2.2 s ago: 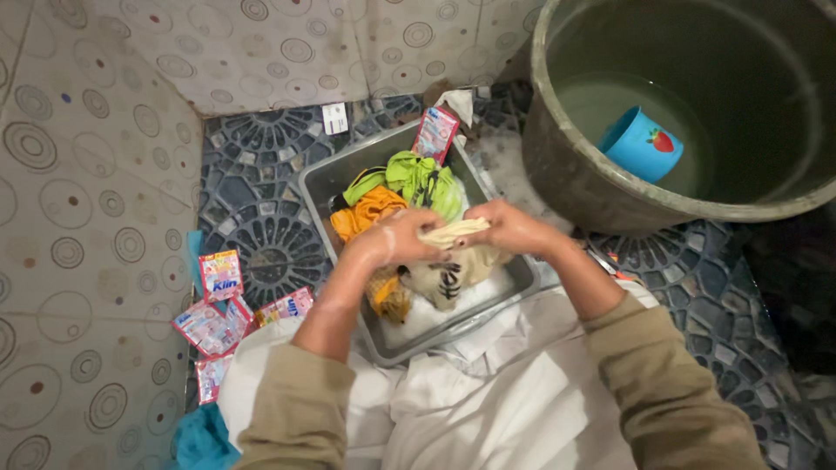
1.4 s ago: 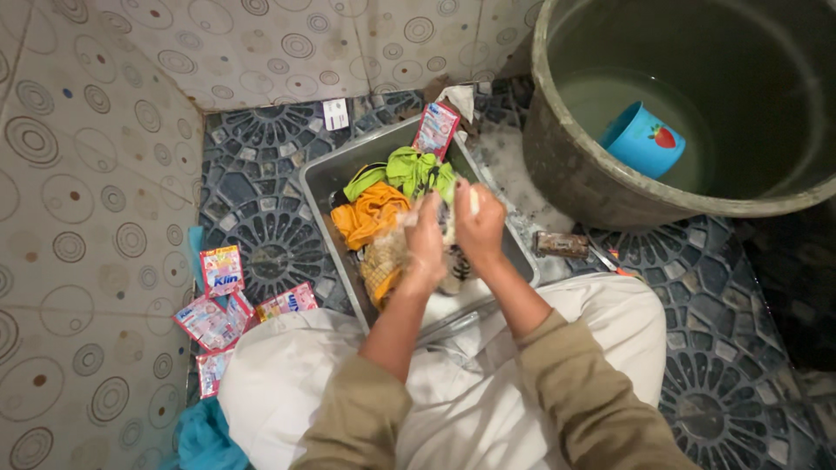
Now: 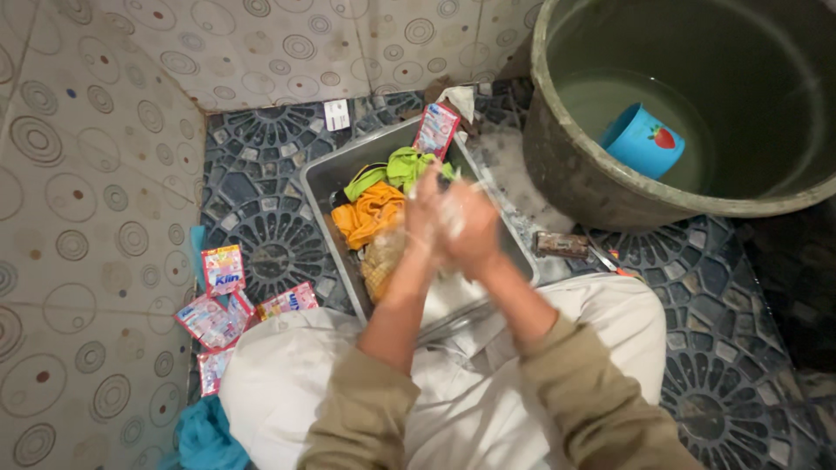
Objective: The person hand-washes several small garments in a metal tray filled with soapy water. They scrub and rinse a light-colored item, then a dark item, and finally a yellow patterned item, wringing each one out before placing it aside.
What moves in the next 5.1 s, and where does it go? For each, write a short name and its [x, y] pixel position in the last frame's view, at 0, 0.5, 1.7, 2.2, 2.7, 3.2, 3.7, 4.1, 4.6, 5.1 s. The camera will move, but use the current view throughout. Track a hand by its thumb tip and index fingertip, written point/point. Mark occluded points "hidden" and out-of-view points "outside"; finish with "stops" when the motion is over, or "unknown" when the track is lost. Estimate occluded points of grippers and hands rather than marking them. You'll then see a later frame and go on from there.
cream garment with black trim and lettering: [445, 225] [455, 243] [425, 219] [459, 258] [427, 243] [417, 216] [449, 243] [410, 223] [450, 212] [449, 221]
left hand: [447, 179]/[437, 162] [449, 192]/[459, 195] [440, 215]/[427, 192] [460, 231]/[453, 206] [417, 233]/[413, 214] [408, 182]/[425, 186] [433, 196]/[448, 197] [340, 171]/[351, 170] [417, 211]/[424, 214] [448, 232]/[439, 227]
right hand: [434, 196]/[443, 203] [455, 177]/[458, 175] [428, 221]/[436, 218] [477, 231]/[456, 198] [451, 230]/[445, 214] [410, 243]/[419, 236] [457, 186]/[454, 194] [485, 190]/[490, 198] [427, 225]/[429, 221] [463, 202]/[451, 204]

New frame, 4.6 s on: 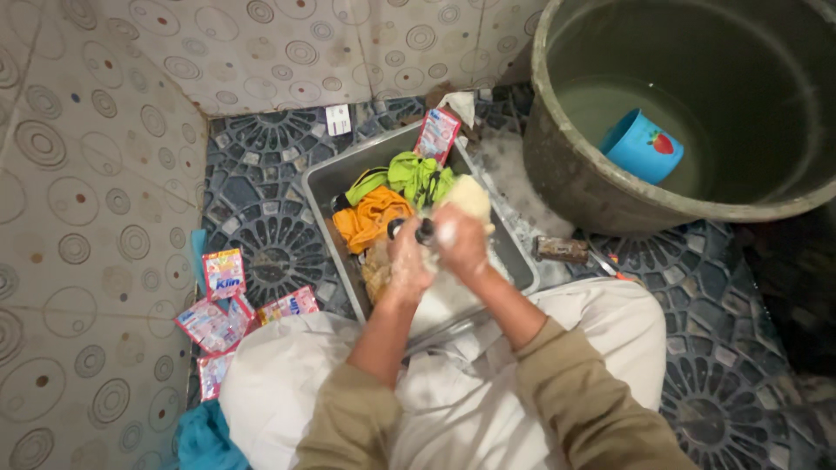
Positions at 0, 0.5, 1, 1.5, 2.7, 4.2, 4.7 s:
cream garment with black trim and lettering: [451, 215] [449, 224] [433, 232] [435, 220] [472, 230] [452, 237] [473, 223]
left hand: [418, 214]/[425, 217] [449, 235]/[440, 230] [407, 184]/[434, 200] [422, 170]/[435, 178] [441, 229]/[441, 229] [426, 204]/[427, 191] [459, 288]/[447, 271]
right hand: [428, 229]/[430, 224] [463, 205]/[451, 207] [429, 242]/[437, 217] [430, 233]/[432, 236] [478, 175]/[480, 176] [510, 237]/[507, 221] [451, 186]/[438, 172]

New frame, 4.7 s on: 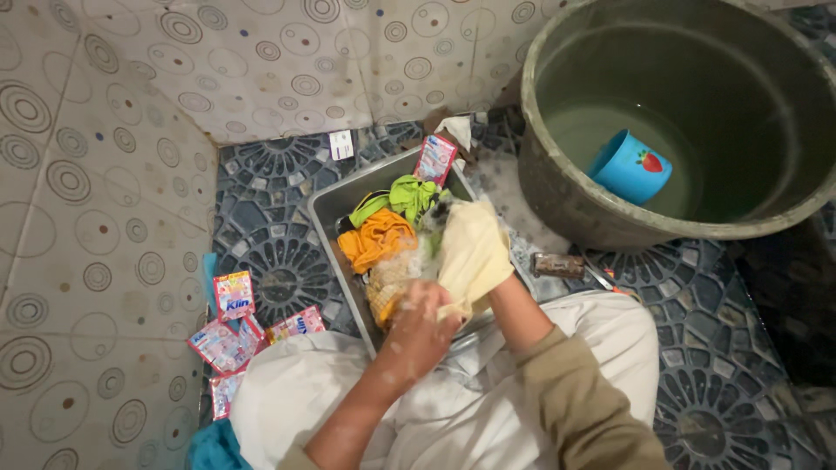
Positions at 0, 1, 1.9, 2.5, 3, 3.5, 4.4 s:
cream garment with black trim and lettering: [470, 252] [445, 265] [450, 274] [437, 263] [459, 273] [476, 238] hidden
left hand: [458, 315]/[446, 299] [394, 259]/[404, 246] [431, 263]/[441, 260] [392, 249]/[409, 253] [366, 239]/[361, 218] [426, 308]/[422, 277] [448, 279]/[450, 266]
right hand: [449, 216]/[437, 203] [463, 227]/[450, 211] [463, 239]/[447, 236] [503, 239]/[486, 240] [505, 239]/[498, 228] [521, 205]/[515, 175] [458, 281]/[459, 279]

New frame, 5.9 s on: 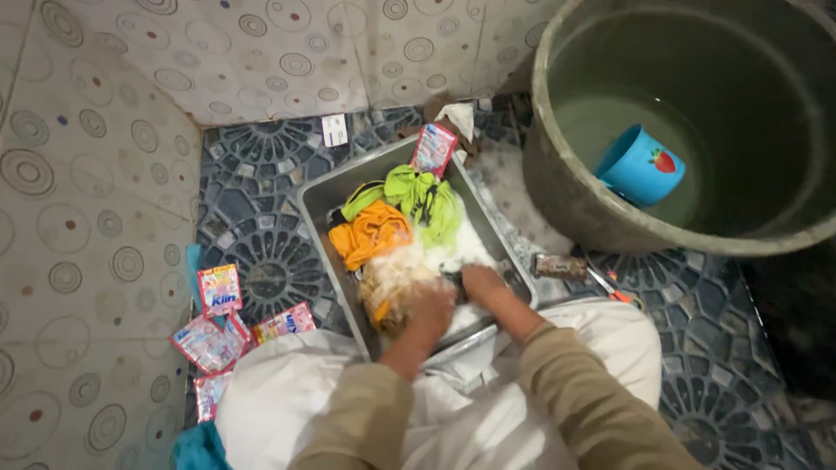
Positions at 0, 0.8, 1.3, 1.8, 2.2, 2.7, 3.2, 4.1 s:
cream garment with black trim and lettering: [452, 282] [441, 266] [405, 263] [419, 275] [425, 260] [448, 263] [438, 260] [451, 276]
left hand: [448, 293]/[449, 282] [357, 251]/[361, 238] [382, 229]/[401, 220] [411, 234]/[436, 230] [409, 232]/[438, 229] [424, 230]/[453, 235] [387, 227]/[410, 227] [398, 233]/[416, 236]
right hand: [459, 285]/[461, 279] [544, 256]/[526, 240] [398, 297]/[404, 275] [407, 285]/[412, 273] [414, 304]/[417, 287] [445, 253]/[446, 251] [459, 240]/[460, 219] [486, 218]/[485, 219]

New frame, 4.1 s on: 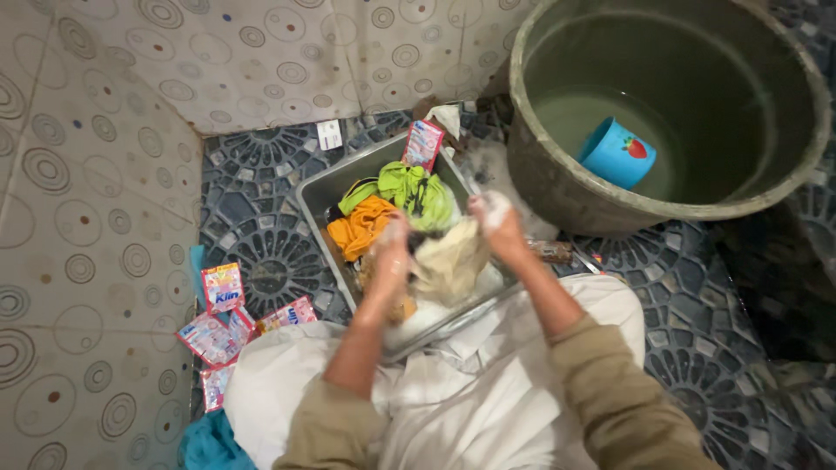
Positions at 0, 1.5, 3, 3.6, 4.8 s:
cream garment with black trim and lettering: [445, 257] [447, 239] [427, 254] [424, 263] [446, 251]
left hand: [395, 219]/[411, 224] [422, 238]/[425, 232] [407, 213]/[412, 215] [423, 241]/[410, 239] [436, 226]/[438, 224]
right hand: [475, 201]/[475, 203] [460, 226]/[467, 204] [457, 229]/[458, 220] [456, 230]/[450, 223] [467, 235]/[468, 214]

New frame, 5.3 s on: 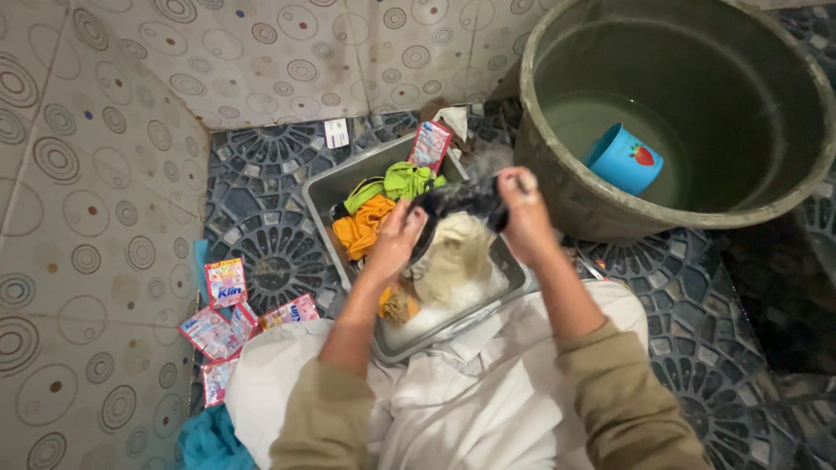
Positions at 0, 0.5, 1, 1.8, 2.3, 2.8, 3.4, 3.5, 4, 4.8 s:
cream garment with black trim and lettering: [455, 238] [451, 264] [471, 234] [453, 248] [453, 251] [427, 249] [453, 242] [461, 237] [440, 237] [428, 247]
left hand: [421, 218]/[421, 214] [435, 216]/[442, 229] [407, 250]/[403, 244] [419, 205]/[442, 214] [444, 219]/[447, 217] [413, 210]/[444, 217] [435, 212]/[451, 216] [444, 213]/[452, 212] [412, 222]/[432, 227] [416, 210]/[438, 222]
right hand: [498, 185]/[494, 183] [453, 221]/[448, 217] [510, 211]/[501, 189] [444, 219]/[448, 218] [453, 228]/[455, 202] [425, 257]/[429, 239] [440, 232]/[447, 228] [453, 209]/[460, 206] [441, 239]/[442, 212] [420, 279]/[432, 275]

